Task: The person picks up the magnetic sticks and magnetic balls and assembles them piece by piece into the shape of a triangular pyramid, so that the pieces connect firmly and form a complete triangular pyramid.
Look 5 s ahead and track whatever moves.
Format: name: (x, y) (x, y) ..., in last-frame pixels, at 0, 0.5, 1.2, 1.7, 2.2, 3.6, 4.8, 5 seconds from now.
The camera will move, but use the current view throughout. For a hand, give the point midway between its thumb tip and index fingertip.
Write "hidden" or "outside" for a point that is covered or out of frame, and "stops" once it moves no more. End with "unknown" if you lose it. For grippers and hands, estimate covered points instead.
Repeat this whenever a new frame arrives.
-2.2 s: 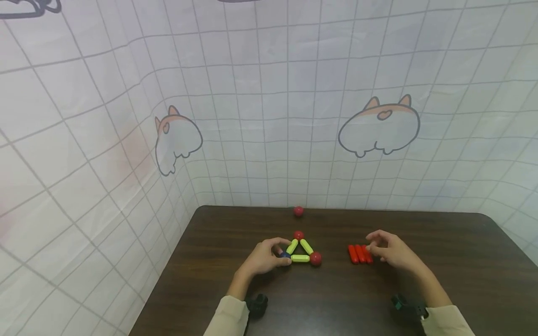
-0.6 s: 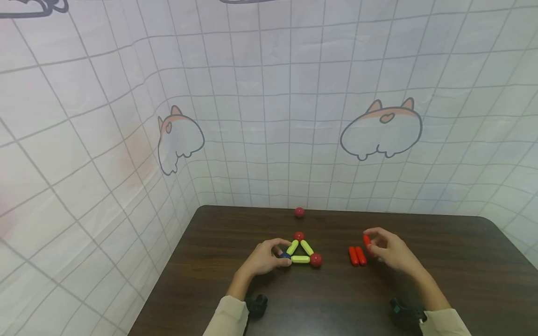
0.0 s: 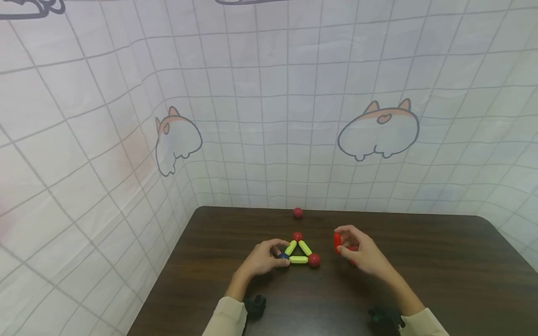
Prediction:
red magnetic stick: (338, 242) (322, 246) (315, 252) (317, 250) (319, 248) (309, 237) stops
red magnetic stick: (359, 255) (359, 255) (359, 255) (359, 255) (359, 255) (359, 255) (357, 241) (351, 238)
right hand: (335, 238) (317, 244) (311, 251) (312, 252) (316, 250) (352, 246) (350, 235) (345, 235)

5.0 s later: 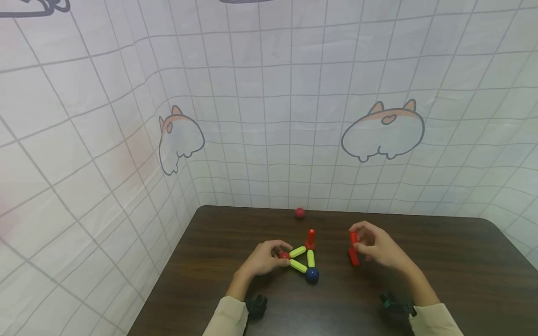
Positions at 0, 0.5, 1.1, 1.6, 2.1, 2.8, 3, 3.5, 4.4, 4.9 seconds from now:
triangle base of yellow magnetic sticks and balls: (303, 259) (303, 259) (303, 259) (303, 259) (302, 259) (304, 258) (305, 259) (308, 262) (308, 269) (308, 268)
red magnetic stick: (311, 237) (311, 237) (311, 237) (311, 237) (311, 237) (302, 233) (301, 234) (299, 240) (292, 250) (291, 249)
red magnetic stick: (354, 240) (338, 245) (321, 254) (315, 258) (312, 263) (320, 255) (323, 254) (326, 254) (323, 253) (322, 250)
right hand: (347, 236) (332, 240) (316, 249) (310, 254) (308, 260) (318, 258) (319, 257) (321, 256) (325, 247) (347, 234)

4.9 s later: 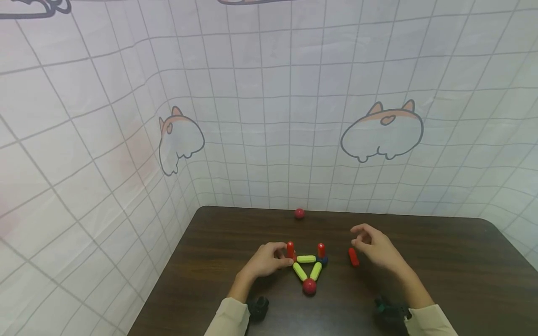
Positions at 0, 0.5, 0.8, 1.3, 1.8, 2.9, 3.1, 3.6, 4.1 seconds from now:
red magnetic stick: (322, 250) (321, 247) (320, 246) (319, 245) (319, 244) (316, 241) (314, 240) (312, 239) (308, 236)
red magnetic stick: (353, 257) (353, 257) (352, 256) (352, 258) (350, 250) (324, 257) stops
right hand: (347, 234) (346, 242) (344, 248) (346, 256) (344, 246) (318, 253) (316, 256) stops

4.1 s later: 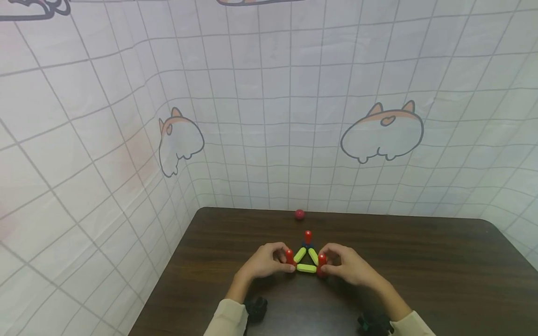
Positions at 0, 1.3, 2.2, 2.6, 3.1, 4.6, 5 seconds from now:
triangle base of yellow magnetic sticks and balls: (307, 259) (307, 260) (302, 262) (302, 270) (302, 272) (305, 261) (302, 257)
red magnetic stick: (290, 257) (296, 255) (291, 250) (293, 255) (295, 255) (303, 243) (302, 240)
red magnetic stick: (308, 237) (308, 236) (312, 242) (318, 256) (314, 260) (315, 257) (311, 254)
red magnetic stick: (323, 261) (317, 257) (306, 264) (301, 273) (301, 274) (297, 261) (293, 254)
right hand: (318, 260) (313, 256) (312, 269) (316, 253) (309, 259) (317, 260) (318, 256)

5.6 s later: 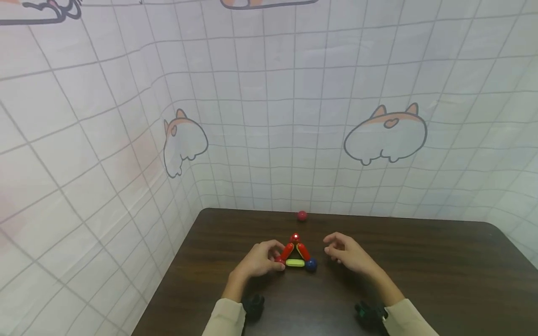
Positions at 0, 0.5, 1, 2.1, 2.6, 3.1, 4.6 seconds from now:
red magnetic ball: (302, 217) (302, 217) (302, 217) (328, 239) (331, 239) (319, 229) (301, 239)
right hand: (322, 242) (314, 227) (299, 216) (321, 236) (325, 235) (313, 227) (297, 236)

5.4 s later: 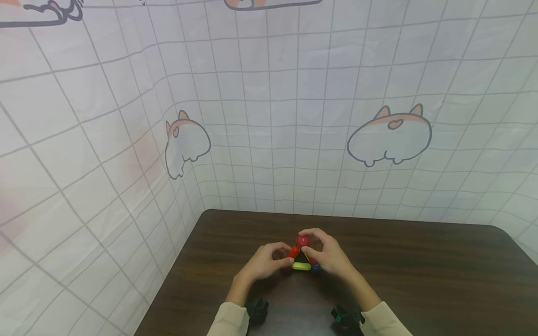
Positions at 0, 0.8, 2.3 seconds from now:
right hand: (299, 238) (300, 241) (314, 254)

